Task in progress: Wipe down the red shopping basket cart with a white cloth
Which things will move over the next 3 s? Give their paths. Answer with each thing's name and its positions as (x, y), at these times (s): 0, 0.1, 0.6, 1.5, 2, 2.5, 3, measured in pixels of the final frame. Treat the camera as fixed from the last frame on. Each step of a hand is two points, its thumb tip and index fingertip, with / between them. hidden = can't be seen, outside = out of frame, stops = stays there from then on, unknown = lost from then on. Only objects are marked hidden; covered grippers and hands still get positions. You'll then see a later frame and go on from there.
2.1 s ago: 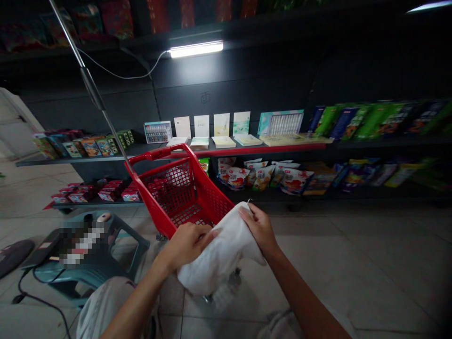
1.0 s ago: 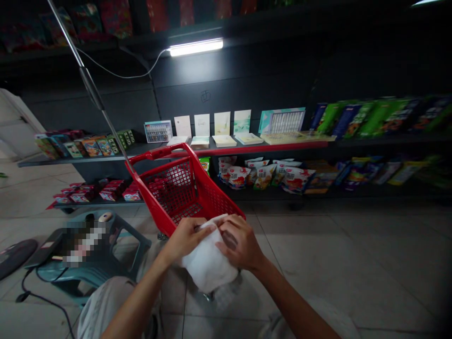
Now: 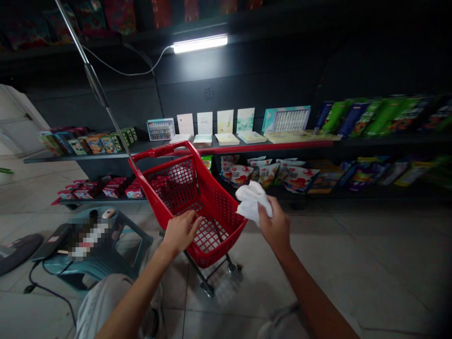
white cloth: (253, 201) (241, 207) (247, 215) (202, 309) (230, 251) (230, 245) (239, 216)
red shopping cart: (194, 202) (194, 202) (182, 204) (181, 201) (182, 202) (191, 198) (195, 204)
left hand: (202, 219)/(197, 224) (200, 221)/(195, 232) (197, 223)/(192, 236) (191, 218)/(188, 232) (196, 224)/(193, 234) (192, 221)/(172, 205) (188, 233)/(173, 208)
right hand: (253, 206)/(253, 197) (238, 222)/(233, 211) (260, 219)/(256, 214) (209, 284)/(209, 285) (225, 255)/(221, 250) (240, 240)/(236, 239) (238, 233)/(224, 221)

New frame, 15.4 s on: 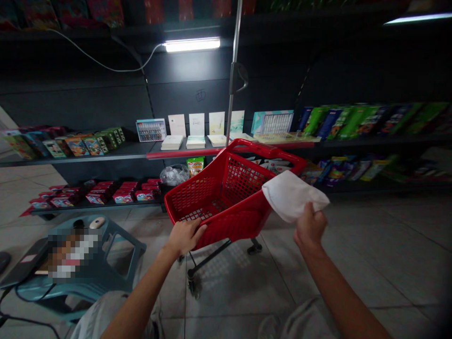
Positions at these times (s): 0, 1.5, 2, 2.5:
white cloth: (292, 196) (273, 210) (229, 222) (206, 239)
left hand: (205, 227)/(201, 230) (203, 218)/(199, 226) (206, 220)/(201, 226) (200, 215)/(196, 225)
right hand: (308, 199)/(299, 204) (287, 213)/(280, 214) (220, 230)/(216, 225) (208, 235)/(203, 237)

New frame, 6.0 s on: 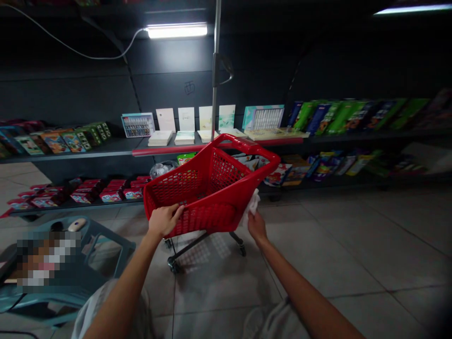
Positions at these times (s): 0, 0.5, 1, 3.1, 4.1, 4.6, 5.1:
white cloth: (251, 204) (218, 233) (242, 210) hidden (244, 215) (229, 188) (235, 193)
red shopping cart: (208, 190) (206, 189) (205, 190) (206, 197) (202, 197) (201, 201) (198, 201)
left hand: (183, 207)/(177, 216) (183, 207)/(178, 215) (184, 209)/(178, 217) (166, 206)/(164, 217) (208, 202)/(208, 203) (199, 201)/(196, 213) (189, 206)/(189, 216)
right hand: (249, 210)/(246, 208) (220, 228)/(222, 228) (247, 209)/(244, 210) unknown

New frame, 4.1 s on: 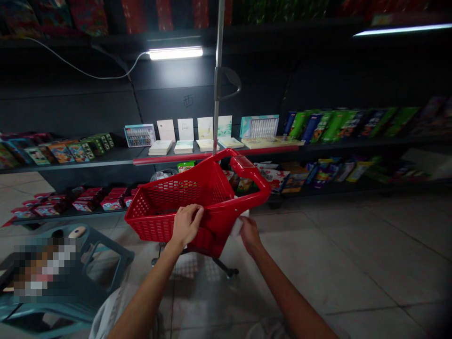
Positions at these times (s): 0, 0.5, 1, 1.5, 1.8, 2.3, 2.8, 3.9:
white cloth: (239, 222) (223, 196) (228, 201) (234, 207) (276, 196) (240, 203) (241, 176) (250, 180)
red shopping cart: (198, 204) (196, 209) (193, 209) (188, 211) (184, 210) (181, 210) (183, 210) (187, 213)
left hand: (203, 209)/(204, 211) (194, 208)/(192, 221) (185, 213)/(185, 224) (181, 213)/(186, 218) (204, 222)/(208, 214) (200, 218)/(203, 221) (173, 222)/(180, 234) (155, 222)/(160, 236)
right hand: (239, 217)/(237, 219) (229, 206)/(223, 195) unknown

